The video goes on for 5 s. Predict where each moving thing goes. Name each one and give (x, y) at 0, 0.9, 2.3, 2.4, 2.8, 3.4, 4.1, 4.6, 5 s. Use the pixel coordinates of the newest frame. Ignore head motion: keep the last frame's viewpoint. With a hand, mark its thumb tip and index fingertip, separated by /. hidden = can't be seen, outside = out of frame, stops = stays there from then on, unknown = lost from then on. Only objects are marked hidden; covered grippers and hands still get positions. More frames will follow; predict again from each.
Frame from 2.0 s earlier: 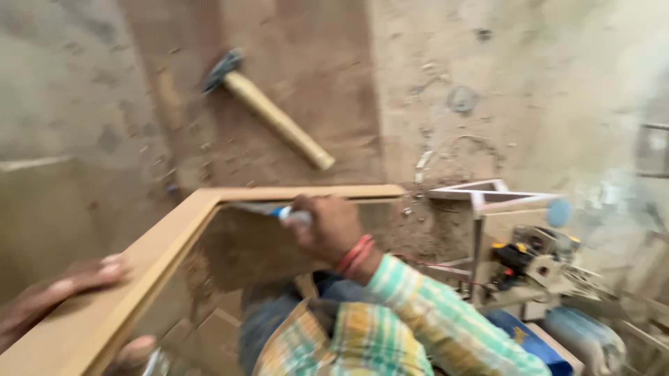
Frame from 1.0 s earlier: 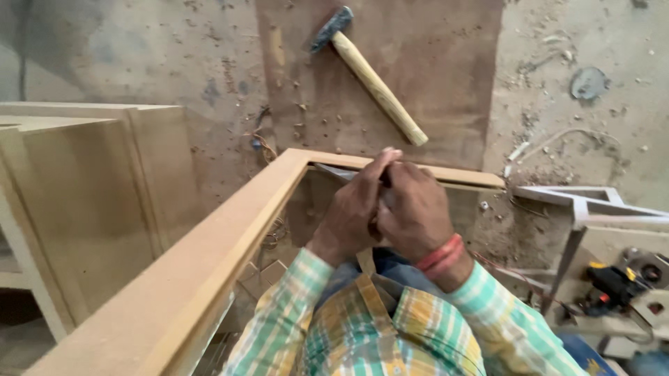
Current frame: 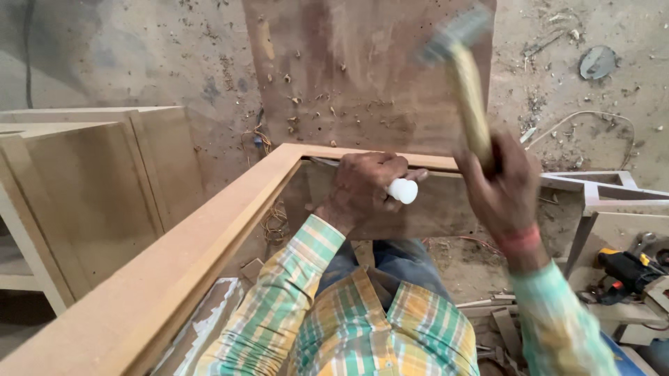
wooden-handled hammer: (470, 102) (569, 354) (465, 212) (483, 198) (470, 178) (467, 177) (517, 279) (457, 253) (395, 233)
chisel with white and blue handle: (358, 174) (360, 174) (356, 171) (356, 170) (336, 171) (354, 173) (349, 171) stops
L-shaped grooved wooden frame: (291, 153) (291, 153) (291, 153) (291, 153) (283, 145) stops
left hand: (430, 180)/(398, 182) (423, 176)/(407, 177) (409, 179)/(405, 169) (411, 180)/(408, 170) (395, 188)/(390, 179) (413, 177)/(392, 185) (409, 173)/(390, 179) (405, 178)/(393, 178) (409, 185)/(398, 179)
right hand: (450, 141)/(469, 139) (578, 300)/(578, 297) (432, 211)/(440, 211) (445, 191)/(471, 193) (434, 166)/(477, 164) (434, 164)/(471, 162) (514, 241)/(509, 234) (443, 246)/(433, 245) (422, 247)/(415, 241)

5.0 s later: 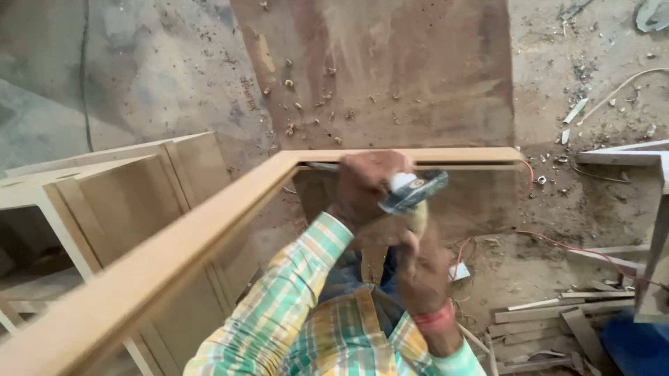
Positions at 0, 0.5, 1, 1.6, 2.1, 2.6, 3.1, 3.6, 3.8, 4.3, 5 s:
wooden-handled hammer: (416, 232) (484, 280) (529, 283) (511, 183) stops
chisel with white and blue handle: (353, 173) (362, 174) (363, 171) (360, 173) (356, 173) (363, 227) (370, 190) (367, 179) (360, 174) (391, 223) (363, 193)
left hand: (421, 181)/(408, 176) (422, 177)/(412, 172) (421, 172)/(411, 165) (425, 176)/(419, 166) (421, 172)/(420, 159) (448, 213)/(424, 221) (455, 203)/(428, 204) (438, 184)/(419, 183) (433, 179)/(414, 176) (488, 222)/(467, 202) (438, 202)/(407, 206)
right hand: (447, 244)/(441, 239) (511, 259)/(504, 250) (524, 257)/(518, 246) (459, 165)/(527, 155) (464, 167)/(517, 159) (464, 168)/(519, 163) (465, 168)/(514, 158) (465, 169)/(518, 161) (467, 169)/(516, 163) (484, 171)/(516, 161) (464, 170)/(514, 160)

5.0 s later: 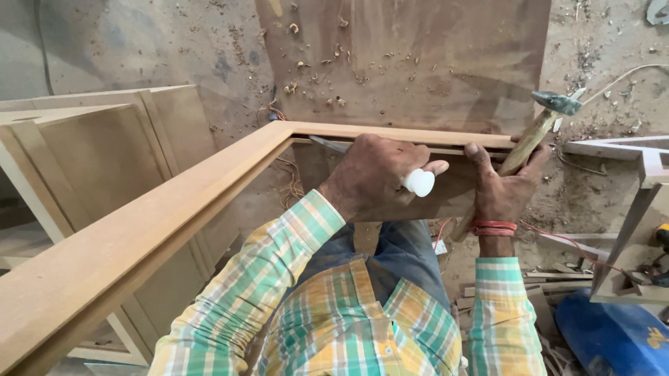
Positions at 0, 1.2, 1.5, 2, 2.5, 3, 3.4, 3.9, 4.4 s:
wooden-handled hammer: (517, 157) (521, 204) (441, 240) (426, 220) (422, 215) (427, 200) (422, 243) (491, 164) (510, 160)
chisel with white and blue handle: (364, 158) (337, 162) (341, 159) (337, 165) (345, 157) (348, 153) (350, 152) (344, 152) (355, 153)
L-shaped grooved wooden frame: (282, 128) (270, 131) (270, 131) (270, 131) (270, 131) (270, 131) (270, 131) (266, 127) (279, 126)
left hand: (444, 173)/(410, 175) (412, 168)/(381, 177) (415, 164)/(386, 174) (406, 167)/(381, 178) (410, 171)/(401, 163) (417, 164)/(411, 155) (415, 163)/(401, 156) (410, 163)/(405, 150) (406, 171)/(409, 163)
right hand: (467, 142)/(519, 136) (517, 192)/(500, 191) (451, 250)/(443, 246) (422, 235)/(418, 235) (416, 227)/(411, 229) (425, 216)/(421, 221) (436, 222)/(434, 227) (448, 145)/(499, 139) (469, 139)/(503, 143)

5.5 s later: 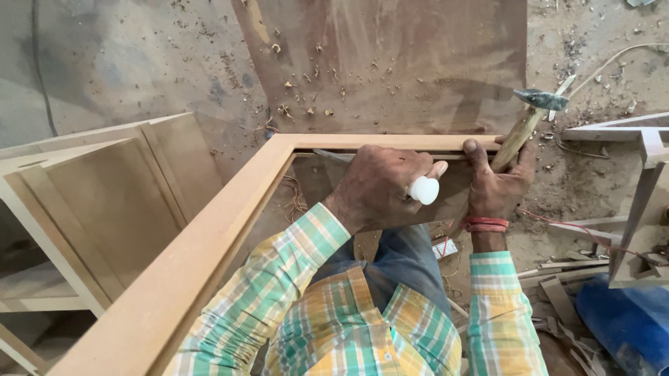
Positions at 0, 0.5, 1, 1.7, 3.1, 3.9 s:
wooden-handled hammer: (508, 151) (510, 148) (511, 148) (509, 145) (441, 207) (475, 249)
chisel with white and blue handle: (368, 169) (365, 168) (358, 169) (354, 163) (353, 164) (353, 157)
left hand: (444, 174)/(414, 183) (442, 177)/(414, 185) (436, 176)/(405, 185) (427, 161)/(396, 175) (411, 179)/(408, 169) (416, 166)/(409, 151)
right hand: (469, 137)/(502, 134) (473, 131)/(503, 131) (474, 128)/(506, 128) (469, 126)/(512, 117) (431, 221)/(433, 220) (492, 233)/(488, 223)

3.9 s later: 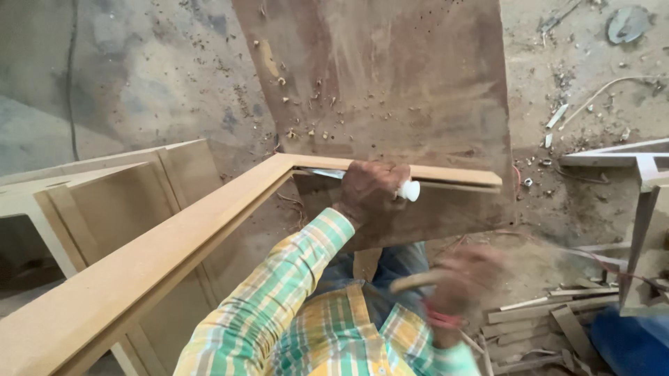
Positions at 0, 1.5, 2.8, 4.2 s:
wooden-handled hammer: (470, 269) (484, 179) (525, 176) (533, 185)
chisel with white and blue handle: (354, 179) (359, 184) (396, 176) (384, 185)
L-shaped grooved wooden frame: (283, 161) (282, 161) (304, 151) (301, 151)
left hand: (413, 188)/(407, 174) (418, 185)/(408, 188) (466, 202)/(466, 180) (473, 205)/(429, 208)
right hand: (486, 254)/(483, 245) (458, 160)/(485, 161) (500, 150)/(528, 154) (508, 168)/(528, 171)

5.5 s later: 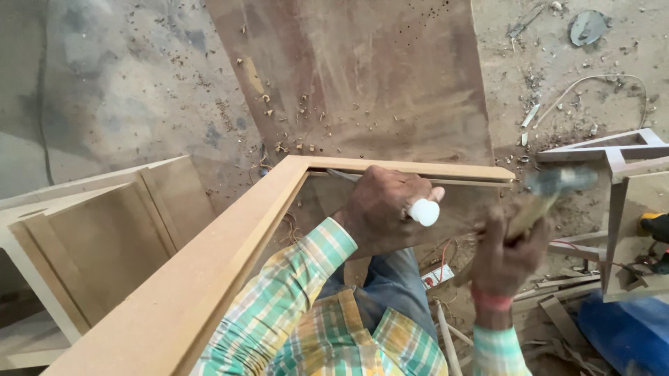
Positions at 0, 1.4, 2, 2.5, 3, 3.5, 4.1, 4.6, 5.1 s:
wooden-handled hammer: (520, 225) (587, 349) (442, 265) (420, 220) (488, 193) stops
chisel with white and blue handle: (373, 189) (373, 185) (369, 181) (358, 180) (361, 181) (356, 179) (382, 199) (374, 187) (368, 188)
left hand: (442, 202)/(415, 207) (425, 210)/(428, 193) (419, 197)/(421, 182) (410, 190)/(409, 176) (414, 191)/(412, 180) (414, 185)/(411, 178) (454, 219)/(433, 218) (448, 202)/(416, 209) (432, 200)/(407, 204)
right hand: (491, 212)/(506, 209) (590, 314)/(587, 293) (462, 255)/(454, 244) (415, 219)/(411, 225) (450, 168)/(501, 161) (450, 170)/(502, 162) (455, 173)/(488, 164) (456, 173)/(492, 164) (459, 172)/(503, 163)

